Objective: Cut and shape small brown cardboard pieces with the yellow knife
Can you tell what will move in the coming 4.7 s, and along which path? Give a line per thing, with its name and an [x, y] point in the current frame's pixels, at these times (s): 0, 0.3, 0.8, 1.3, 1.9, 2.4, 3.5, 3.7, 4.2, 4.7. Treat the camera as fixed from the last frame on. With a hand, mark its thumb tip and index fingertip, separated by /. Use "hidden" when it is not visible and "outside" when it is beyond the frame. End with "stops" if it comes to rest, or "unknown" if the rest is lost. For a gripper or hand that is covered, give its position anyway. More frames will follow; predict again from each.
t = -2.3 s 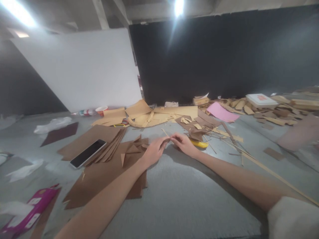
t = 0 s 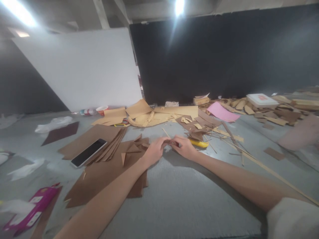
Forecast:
curved brown cardboard strip: [168, 141] [155, 138] [153, 132] stops
small brown cardboard piece: [133, 150] [133, 150] [133, 150] [126, 153] [127, 150] [143, 137] [166, 135] [169, 132] [165, 136] [168, 138]
flat brown cardboard scrap: hidden hidden hidden hidden hidden hidden [158, 136] [132, 134] [130, 136] [130, 136]
left hand: [165, 144]/[170, 141] [162, 145]/[170, 142] [166, 146]/[170, 142] [162, 146]/[169, 142] [162, 146]/[169, 141] [162, 146]/[166, 141] [160, 135]/[159, 134] [146, 135]/[138, 127] [167, 140]/[166, 137] unknown
right hand: [170, 144]/[170, 146] [170, 146]/[170, 148] [167, 149]/[165, 150] [130, 150]/[129, 145] [147, 140]/[149, 130] [146, 139]/[147, 140] [169, 132]/[171, 137] [168, 132]/[170, 137] [164, 137]/[172, 143] [166, 136]/[172, 141]

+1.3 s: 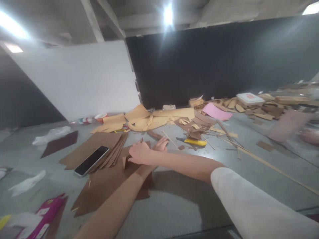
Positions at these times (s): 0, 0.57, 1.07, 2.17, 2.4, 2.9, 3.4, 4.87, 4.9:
small brown cardboard piece: [130, 158] [131, 155] [145, 141] [167, 137] [170, 134] [167, 138] [169, 139] [166, 140] [166, 140]
flat brown cardboard scrap: hidden hidden hidden [159, 139] [133, 139] [131, 141] stops
left hand: [164, 148]/[170, 144] [164, 148]/[170, 143] [164, 148]/[167, 143] [161, 138]/[160, 136] [147, 139]/[140, 131] [169, 141]/[168, 139] unknown
right hand: [133, 155]/[132, 149] [148, 144]/[150, 134] [148, 142]/[149, 143] [170, 134]/[172, 139] [169, 134]/[171, 138] [166, 139]/[173, 144] [167, 138]/[173, 142] [167, 140]/[172, 145] [167, 140]/[172, 145]

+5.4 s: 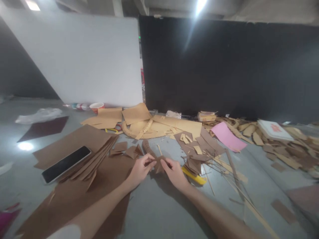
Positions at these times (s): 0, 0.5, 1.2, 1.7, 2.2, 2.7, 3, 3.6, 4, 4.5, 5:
small brown cardboard piece: [159, 165] [157, 165] [159, 162] [157, 160] [156, 160] [160, 156] stops
left hand: [157, 162]/[153, 164] [157, 162]/[155, 164] [157, 164]/[154, 163] [156, 162]/[153, 161] [155, 161]/[153, 162] [161, 155]/[156, 159] [159, 155]/[155, 160] [159, 155]/[158, 162] [163, 162]/[160, 164] [162, 163]/[160, 163] [163, 161]/[160, 165]
right hand: [161, 161]/[165, 171] [160, 162]/[161, 167] [161, 159]/[164, 167] [164, 159]/[161, 155] [160, 166]/[156, 163] [162, 159]/[163, 163] [162, 158]/[162, 163] [165, 156]/[165, 159] [165, 158]/[165, 153] [164, 159]/[164, 157] [164, 159]/[164, 158]

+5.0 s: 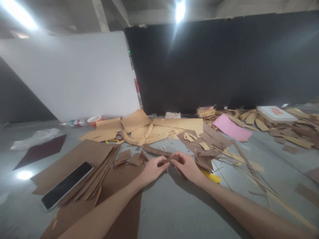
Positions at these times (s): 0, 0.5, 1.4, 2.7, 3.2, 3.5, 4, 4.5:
right hand: [172, 161]/[171, 159] [171, 160]/[172, 161] [171, 161]/[175, 167] [173, 156]/[178, 164] [173, 156]/[178, 164] [173, 157]/[178, 165] [173, 163]/[174, 168] [174, 162]/[172, 159]

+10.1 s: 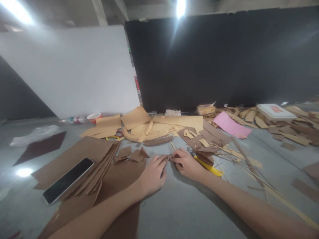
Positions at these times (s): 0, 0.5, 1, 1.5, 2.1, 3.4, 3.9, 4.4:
right hand: [176, 161]/[169, 164] [178, 160]/[167, 161] [178, 160]/[168, 161] [178, 161]/[170, 164] [177, 162]/[169, 164] [175, 165]/[170, 163] [176, 164]/[176, 168] [178, 161]/[174, 162]

